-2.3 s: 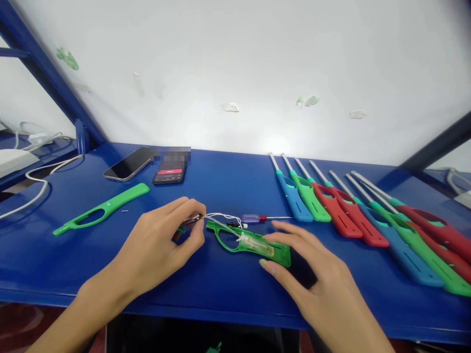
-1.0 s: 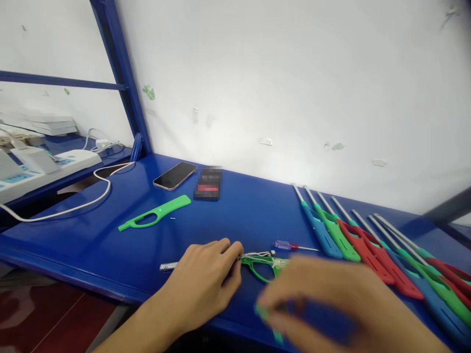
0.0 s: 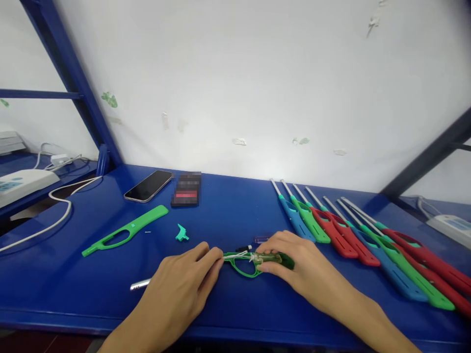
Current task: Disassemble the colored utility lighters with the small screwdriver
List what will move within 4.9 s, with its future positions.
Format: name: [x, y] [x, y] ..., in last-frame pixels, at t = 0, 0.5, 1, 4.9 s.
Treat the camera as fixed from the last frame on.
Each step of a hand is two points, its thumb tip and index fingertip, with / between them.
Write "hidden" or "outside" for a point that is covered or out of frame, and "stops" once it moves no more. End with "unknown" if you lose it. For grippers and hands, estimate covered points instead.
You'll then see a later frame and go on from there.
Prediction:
green lighter casing cover: [128, 230] [128, 230] [128, 230] [211, 212]
metal nozzle tube with wires: [146, 283] [143, 285] [200, 246] [239, 197]
clear fuel tank: [268, 259] [269, 257] [306, 261] [183, 215]
left hand: [218, 258]/[219, 266] [215, 257]/[220, 260] [208, 242]/[212, 244] [201, 205]/[200, 210]
right hand: [260, 263]/[255, 257] [277, 259]/[265, 252] [314, 264]/[305, 258] [254, 190]/[255, 183]

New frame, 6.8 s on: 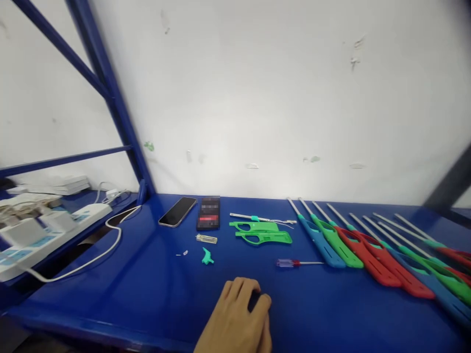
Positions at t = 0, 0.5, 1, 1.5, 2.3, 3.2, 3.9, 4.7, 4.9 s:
red utility lighter: hidden hidden [301, 311] [294, 318] [292, 319] [257, 296] [253, 303] stops
small purple-handled screwdriver: [297, 263] [297, 263] [297, 263] [297, 263] [297, 263] [296, 268] [325, 264] [315, 275] [304, 274]

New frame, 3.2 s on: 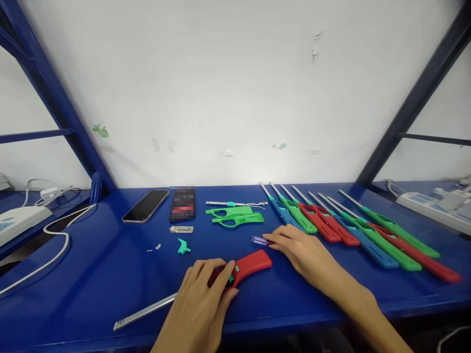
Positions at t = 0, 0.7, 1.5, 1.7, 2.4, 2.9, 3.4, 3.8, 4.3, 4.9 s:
small purple-handled screwdriver: [268, 242] [290, 233] [282, 242] [274, 242] [278, 242] [275, 244] [271, 239] [272, 241] [278, 244] [276, 250]
left hand: [226, 284]/[236, 265] [235, 281]/[230, 269] [236, 280]/[231, 267] [236, 281]/[231, 268] [233, 279]/[230, 268] [232, 278]/[231, 268] [234, 280]/[231, 267] [237, 285]/[232, 269] [239, 288]/[233, 270] [239, 290]/[233, 270]
right hand: [274, 243]/[262, 238] [293, 231]/[294, 226] [280, 243]/[278, 224] [273, 242]/[265, 213] [272, 237]/[268, 235] [274, 234]/[264, 229] [270, 239]/[260, 227] [275, 234]/[259, 220] [285, 234]/[275, 221] [278, 246]/[274, 240]

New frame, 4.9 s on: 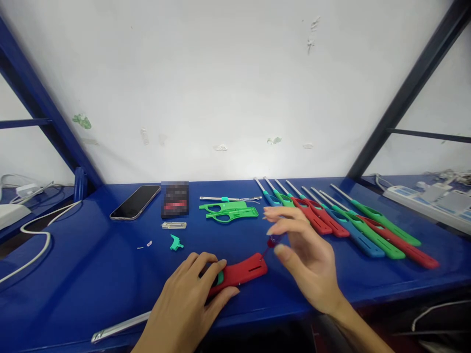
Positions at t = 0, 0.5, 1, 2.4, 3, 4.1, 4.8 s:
small purple-handled screwdriver: [270, 244] [273, 245] [274, 240] [275, 242] [274, 239] [283, 229] [283, 229]
right hand: [272, 240]/[268, 234] [266, 243]/[272, 238] [268, 238]/[269, 233] [269, 238]/[271, 238] [280, 230]/[271, 223] [259, 255]/[261, 256] [252, 254]/[261, 262]

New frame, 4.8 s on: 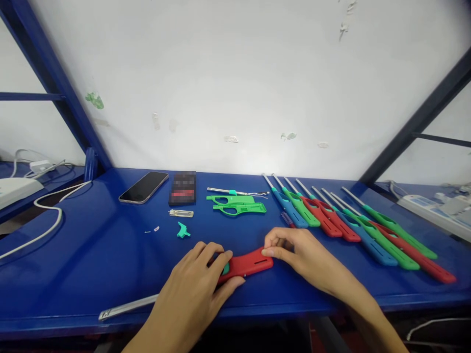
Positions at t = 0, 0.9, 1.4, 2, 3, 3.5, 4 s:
red utility lighter: [231, 266] [232, 269] [239, 284] [239, 284] hidden hidden hidden
tiny silver screw: [264, 248] [243, 250] [248, 259] [218, 228] [155, 226] stops
left hand: [233, 275]/[233, 257] [237, 277]/[232, 261] [243, 293]/[239, 277] [244, 295]/[240, 278] [240, 289]/[237, 264] unknown
right hand: [260, 248]/[269, 257] [244, 249]/[245, 249] [243, 261]/[244, 251] [218, 225]/[220, 227] [88, 243]/[98, 336] unknown

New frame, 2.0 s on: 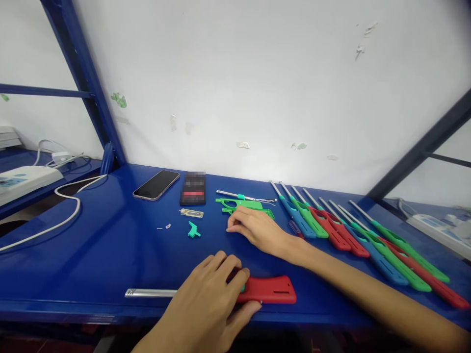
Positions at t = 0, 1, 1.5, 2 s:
tiny silver screw: [227, 230] [179, 222] stops
left hand: [252, 299]/[249, 282] [249, 293]/[246, 268] unknown
right hand: [228, 227]/[229, 229] [148, 231]/[149, 316] unknown

